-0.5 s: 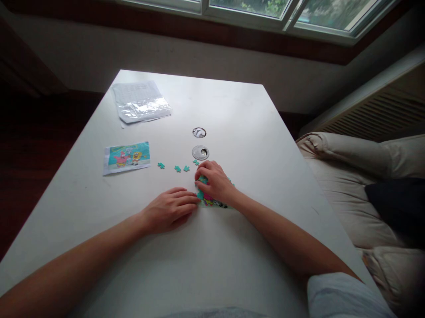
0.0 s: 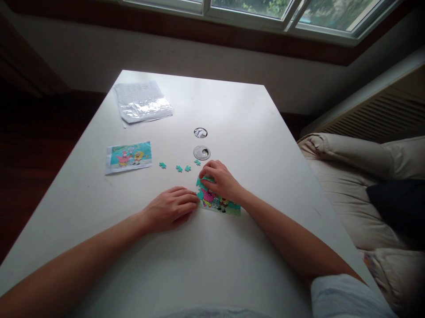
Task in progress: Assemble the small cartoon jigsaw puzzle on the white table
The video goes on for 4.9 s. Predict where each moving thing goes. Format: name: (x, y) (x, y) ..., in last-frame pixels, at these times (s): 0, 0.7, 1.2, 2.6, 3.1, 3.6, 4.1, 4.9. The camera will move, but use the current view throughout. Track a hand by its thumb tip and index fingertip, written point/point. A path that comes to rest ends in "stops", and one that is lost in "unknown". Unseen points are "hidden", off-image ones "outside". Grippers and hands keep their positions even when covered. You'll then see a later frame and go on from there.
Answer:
partly assembled cartoon jigsaw puzzle: (218, 198) (214, 198) (214, 198) (209, 195) stops
left hand: (191, 213)/(199, 211) (187, 201)/(197, 192) (189, 201)/(198, 191) (185, 195)/(196, 185) (189, 201)/(197, 185) (192, 203)/(197, 185) (189, 197)/(195, 186) (165, 171)/(160, 177)
right hand: (203, 180)/(201, 180) (203, 185)/(200, 185) (203, 186)/(199, 187) (201, 190)/(195, 189) (213, 166)/(210, 162) (207, 169)/(204, 164) stops

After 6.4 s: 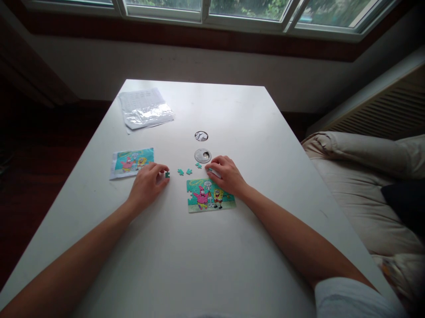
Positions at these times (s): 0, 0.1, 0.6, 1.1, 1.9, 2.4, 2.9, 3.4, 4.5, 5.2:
partly assembled cartoon jigsaw puzzle: (211, 195) (211, 195) (211, 195) (212, 196) (211, 195) (211, 195) (211, 195) (211, 194) (201, 191) (189, 194)
small turquoise jigsaw piece: (167, 174) (168, 177) (187, 193) (189, 193) hidden hidden hidden hidden hidden hidden
left hand: (167, 177)/(169, 172) (169, 179)/(172, 178) (189, 193)/(190, 195) (189, 192)/(190, 194) (185, 197)/(189, 196) (181, 201)/(191, 196) (182, 204)/(192, 200) (184, 205)/(195, 199) (170, 198)/(185, 194) (157, 204)/(172, 197)
right hand: (210, 173)/(205, 170) (210, 173)/(205, 170) (209, 172)/(206, 170) (209, 172)/(206, 170) (210, 173)/(205, 168) (220, 164)/(214, 160) (219, 164)/(214, 162) (220, 164)/(213, 162) (214, 167)/(211, 165) (214, 166)/(211, 165)

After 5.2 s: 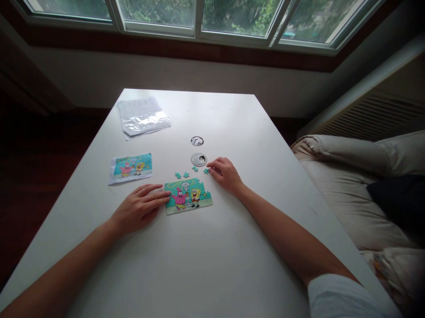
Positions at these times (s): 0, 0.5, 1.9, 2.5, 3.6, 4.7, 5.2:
partly assembled cartoon jigsaw puzzle: (188, 196) (187, 197) (179, 198) (178, 194) (176, 193) (171, 196) (169, 197)
small turquoise jigsaw piece: (195, 169) (195, 169) (197, 168) (193, 175) (191, 182) hidden hidden
left hand: (157, 206)/(171, 199) (159, 208)/(170, 202) (172, 217)/(183, 209) (188, 208)/(194, 193) (186, 206)/(193, 192) (184, 209)/(189, 192) (182, 208)/(188, 191)
right hand: (211, 169)/(208, 168) (210, 171)/(207, 169) (197, 172)/(197, 168) (196, 174)/(193, 173) (192, 180)/(193, 179) (211, 159)/(206, 159) (209, 172)/(209, 170)

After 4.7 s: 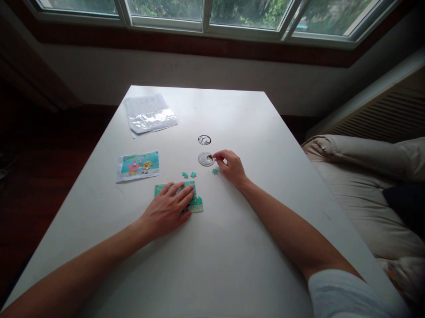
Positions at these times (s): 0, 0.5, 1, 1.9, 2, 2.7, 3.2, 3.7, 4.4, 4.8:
small turquoise jigsaw piece: (215, 171) (214, 172) (204, 175) (201, 174) (201, 174) (201, 174) (201, 175) hidden hidden (208, 182)
small turquoise jigsaw piece: (193, 174) (193, 174) (193, 174) (193, 174) (193, 174) (193, 174) (193, 174) (199, 180) (201, 185) (199, 185)
left hand: (191, 211)/(196, 194) (189, 210)/(194, 192) (188, 210)/(195, 193) (188, 210)/(195, 193) (189, 210)/(195, 194) (186, 199)/(191, 189) (186, 200)/(192, 189) (186, 199)/(192, 189) (184, 197)/(188, 189) (185, 199)/(191, 193)
right hand: (218, 159)/(213, 159) (216, 173)/(216, 171) (207, 176)/(205, 175) (203, 172)/(199, 172) (207, 169)/(202, 170) (202, 176)/(201, 173) (200, 176)/(195, 170) (199, 182)/(200, 179) (202, 180)/(203, 180) (204, 184)/(200, 182)

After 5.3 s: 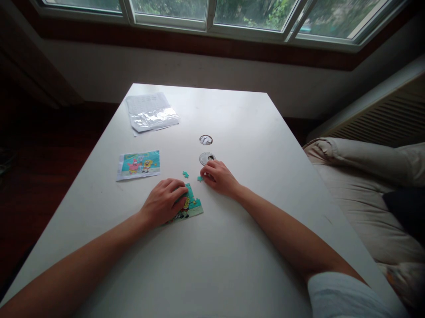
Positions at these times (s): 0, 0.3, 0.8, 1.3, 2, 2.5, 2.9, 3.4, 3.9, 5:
small turquoise jigsaw piece: (209, 182) (209, 182) (209, 182) (209, 182) (206, 185) (203, 185) (203, 185) (203, 184) (197, 188) (196, 190)
left hand: (186, 198)/(189, 194) (186, 198)/(188, 193) (185, 198)/(188, 193) (185, 197)/(188, 193) (184, 195)/(188, 192) (184, 195)/(187, 192) (184, 195)/(188, 191) (179, 189)/(185, 188) stops
right hand: (205, 176)/(203, 177) (205, 176)/(203, 177) (209, 174)/(203, 175) (216, 174)/(211, 174) (208, 188)/(210, 185) (206, 186)/(204, 185) (206, 186)/(204, 184) (207, 188)/(207, 187) (199, 188)/(197, 186) (198, 189)/(194, 188)

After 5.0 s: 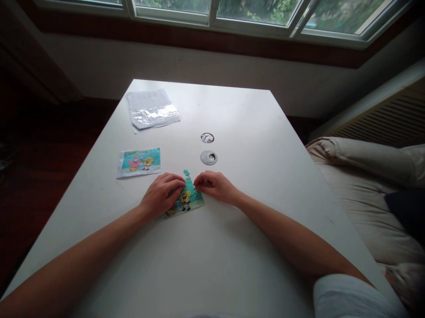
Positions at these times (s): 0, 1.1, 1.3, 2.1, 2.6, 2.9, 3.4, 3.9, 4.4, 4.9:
partly assembled cartoon jigsaw puzzle: (181, 197) (181, 198) (181, 198) (180, 198) (181, 198) (185, 203) (190, 206) stops
small turquoise jigsaw piece: (200, 177) (200, 177) (200, 177) (200, 177) (200, 177) (200, 177) (200, 177) (197, 181) (196, 188) (196, 189)
left hand: (182, 188)/(187, 189) (182, 189)/(187, 189) (182, 188)/(187, 189) (179, 186)/(187, 185) (183, 191)/(187, 190) (187, 199)/(193, 195) (189, 205)/(196, 199) (188, 204)/(198, 198) stops

